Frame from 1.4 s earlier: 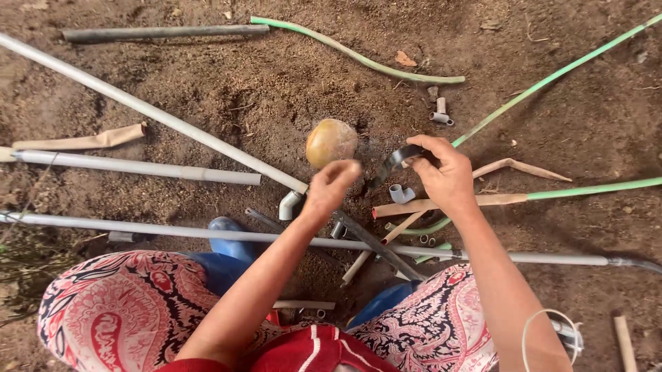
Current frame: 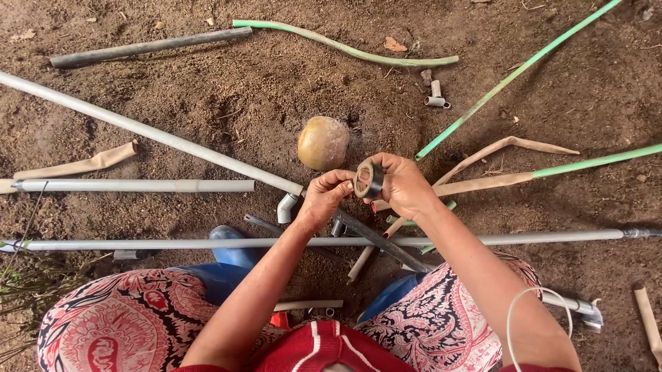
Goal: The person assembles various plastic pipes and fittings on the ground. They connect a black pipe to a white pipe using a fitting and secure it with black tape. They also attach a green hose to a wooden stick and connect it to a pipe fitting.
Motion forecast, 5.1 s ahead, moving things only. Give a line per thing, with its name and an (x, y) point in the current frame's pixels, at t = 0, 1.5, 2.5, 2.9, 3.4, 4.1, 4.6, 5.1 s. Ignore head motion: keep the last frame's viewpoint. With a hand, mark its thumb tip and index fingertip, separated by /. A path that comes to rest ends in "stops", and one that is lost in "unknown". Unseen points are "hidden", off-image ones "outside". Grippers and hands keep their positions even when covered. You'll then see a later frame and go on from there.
black tape roll: (368, 180) (284, 151) (248, 131) (233, 123) stops
long white pipe: (151, 133) (151, 133) (151, 133) (158, 127) (174, 108) (181, 120) (190, 131) (194, 133)
short black pipe: (381, 242) (381, 242) (381, 242) (361, 223) (453, 156) (420, 140) (413, 139) (410, 137)
left hand: (357, 183)/(356, 178) (304, 150)/(286, 147) (237, 135)/(229, 122) (271, 182)/(269, 166) (297, 132)/(289, 123) (305, 145)/(294, 142) (331, 154)/(314, 146) (328, 155)/(323, 138)
right hand: (362, 171)/(363, 166) (365, 189)/(368, 175) (373, 225)/(375, 208) (363, 235)/(362, 216) (416, 159)/(402, 138) (402, 152)/(387, 135) (392, 157)/(379, 137) (418, 125)/(415, 138)

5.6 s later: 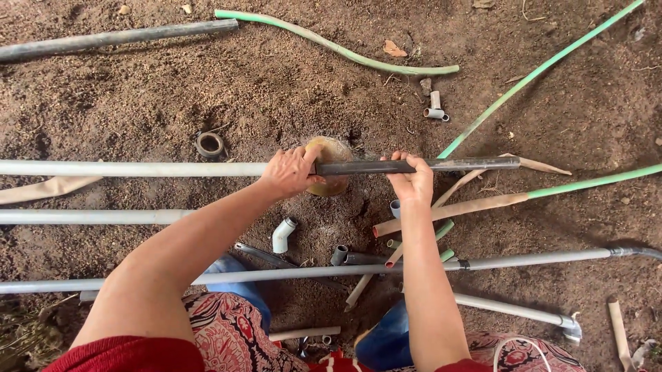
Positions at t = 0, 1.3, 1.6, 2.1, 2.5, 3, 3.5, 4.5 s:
long white pipe: (157, 169) (161, 170) (174, 172) (166, 168) (171, 164) (189, 167) (185, 164) (178, 169)
short black pipe: (416, 165) (563, 236) (492, 245) (458, 242) stops
thin tan tube: hidden (360, 170) (368, 172) (365, 165) (434, 169) (469, 232) (456, 245) (456, 245)
left hand: (320, 174)/(317, 154) (317, 178)/(326, 143) (316, 179)/(322, 144) (312, 183)/(319, 145) (309, 178)/(316, 148) (310, 174)/(314, 137) stops
right hand: (410, 156)/(415, 157) (571, 227)/(565, 228) (499, 236)/(504, 242) (381, 155)/(379, 168) (450, 164)/(452, 173) (481, 223)/(500, 234) (431, 206)/(439, 210) (425, 205)/(432, 212)

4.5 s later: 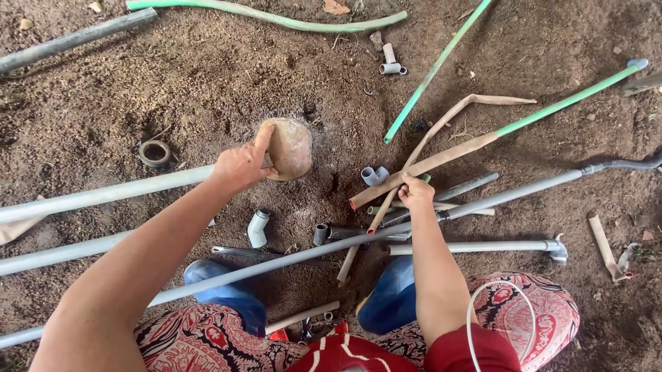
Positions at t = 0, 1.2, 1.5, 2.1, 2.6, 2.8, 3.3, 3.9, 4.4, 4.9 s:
long white pipe: (132, 189) (63, 253) stops
wide tan pipe: (424, 165) (481, 104) (517, 177) (523, 175) (432, 133) (363, 174) (317, 210) (292, 219) (266, 247) (253, 251)
green pipe with elbow end: (568, 101) outside outside outside outside outside outside outside outside outside
left hand: (274, 171)/(268, 124) (331, 107)/(303, 109) (408, 145)/(370, 137) (322, 170)/(314, 159) (258, 120)/(245, 98) (307, 139)/(285, 99) (329, 141)/(310, 121) (318, 135)/(308, 125) (317, 135)/(309, 123) (320, 129)/(306, 119)
right hand: (403, 173)/(412, 178) (413, 51)/(419, 62) (398, 69)/(405, 76) (474, 49)/(467, 55) (495, 46)/(481, 48) (448, 54)/(441, 52) (330, 118)/(338, 102) (317, 123)/(329, 109) (350, 111)/(356, 95) (336, 120)/(345, 104)

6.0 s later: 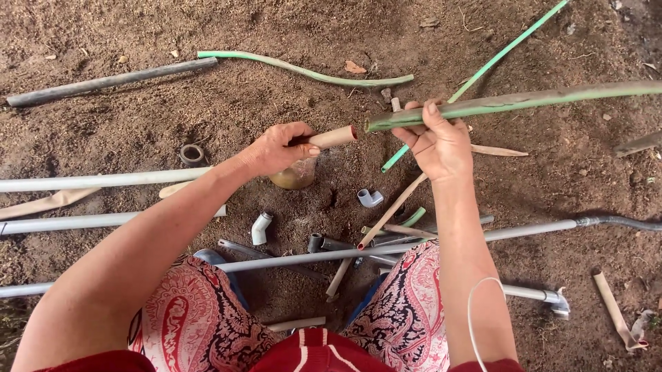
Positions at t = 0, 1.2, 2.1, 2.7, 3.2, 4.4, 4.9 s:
wide tan pipe: (267, 158) (262, 168) (200, 167) (183, 143) (195, 156) (228, 181) (311, 134)
green pipe with elbow end: (519, 101) (515, 90) (469, 107) (438, 128) (465, 134) (487, 124) (377, 54)
left hand: (317, 149)/(315, 143) (329, 157)/(327, 149) (305, 147)/(301, 141) (290, 147)/(283, 128) (304, 150)/(292, 145) (328, 163)/(311, 161) (362, 120)/(349, 101)
right hand: (433, 103)/(434, 105) (377, 128)/(385, 118) (415, 109)/(414, 113) (482, 97)/(465, 109) (502, 105)/(489, 126) (486, 95)/(468, 118) (298, 202)/(301, 167)

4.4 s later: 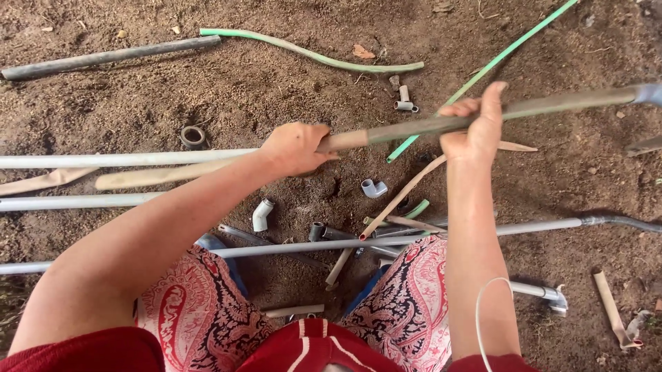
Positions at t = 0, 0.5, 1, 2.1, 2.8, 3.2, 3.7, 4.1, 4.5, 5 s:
wide tan pipe: (230, 163) (317, 118) (326, 135) (488, 113) (499, 110) (463, 102) (447, 92) (373, 104) (319, 93) (296, 84)
green pipe with elbow end: (507, 112) (394, 31) hidden hidden hidden hidden hidden hidden hidden hidden
gray elbow fitting: (373, 189) (373, 189) (373, 189) (373, 189) (373, 187) (373, 108) (308, 81) (317, 174) (312, 148) (280, 133)
left hand: (334, 147)/(316, 145) (373, 105)/(360, 83) (384, 114)/(368, 86) (340, 192)/(346, 182) (353, 201)/(353, 188) (348, 123)/(349, 105) (298, 51)/(310, 68) (360, 130)/(350, 100) (340, 110)/(334, 101) (313, 97)/(310, 85)
right hand: (508, 80)/(486, 104) (301, 189)/(306, 151) (301, 180)/(311, 174) (452, 117)/(468, 103) (470, 110)/(473, 108) (439, 107)/(443, 112) (417, 90)/(420, 94) (340, 125)/(356, 117) (319, 144)/(327, 138) (310, 153)/(326, 163)

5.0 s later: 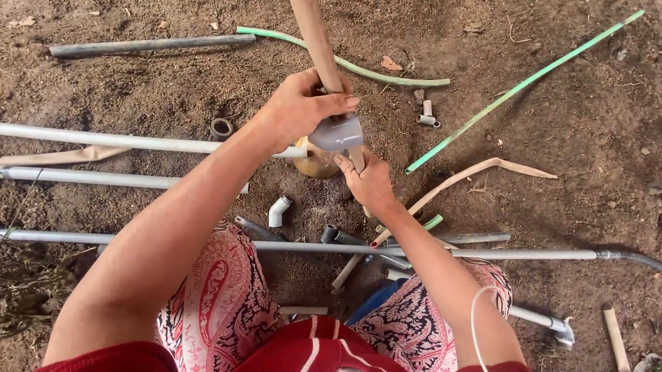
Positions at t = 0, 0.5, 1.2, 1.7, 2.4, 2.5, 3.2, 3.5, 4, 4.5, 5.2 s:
wide tan pipe: (335, 91) (415, 120) (499, 124) (504, 123) (502, 126) (502, 126) (507, 132) (511, 133) (509, 134) (489, 129) (504, 132)
gray elbow fitting: (336, 133) (343, 152) (370, 154) (365, 153) (358, 172) (362, 177) (373, 182) (373, 178) (368, 182) (365, 193) (370, 185)
left hand: (354, 104)/(351, 93) (359, 124)/(369, 112) (355, 173)/(377, 125) (354, 172)/(368, 133) (356, 179)/(366, 177) (359, 186)/(368, 182) (362, 197)/(376, 172) (366, 195)/(375, 168) (368, 207)/(375, 178) (359, 215)/(370, 190) (377, 206)/(378, 183)
right hand: (337, 158)/(350, 169) (383, 128)/(386, 145) (482, 101)/(458, 140) (486, 101)/(461, 136) (478, 110)/(455, 139) (477, 110)/(453, 139) (484, 112)/(458, 141) (494, 113)/(469, 139) (491, 116)/(466, 141) (478, 114)/(454, 138) (486, 112)/(470, 131)

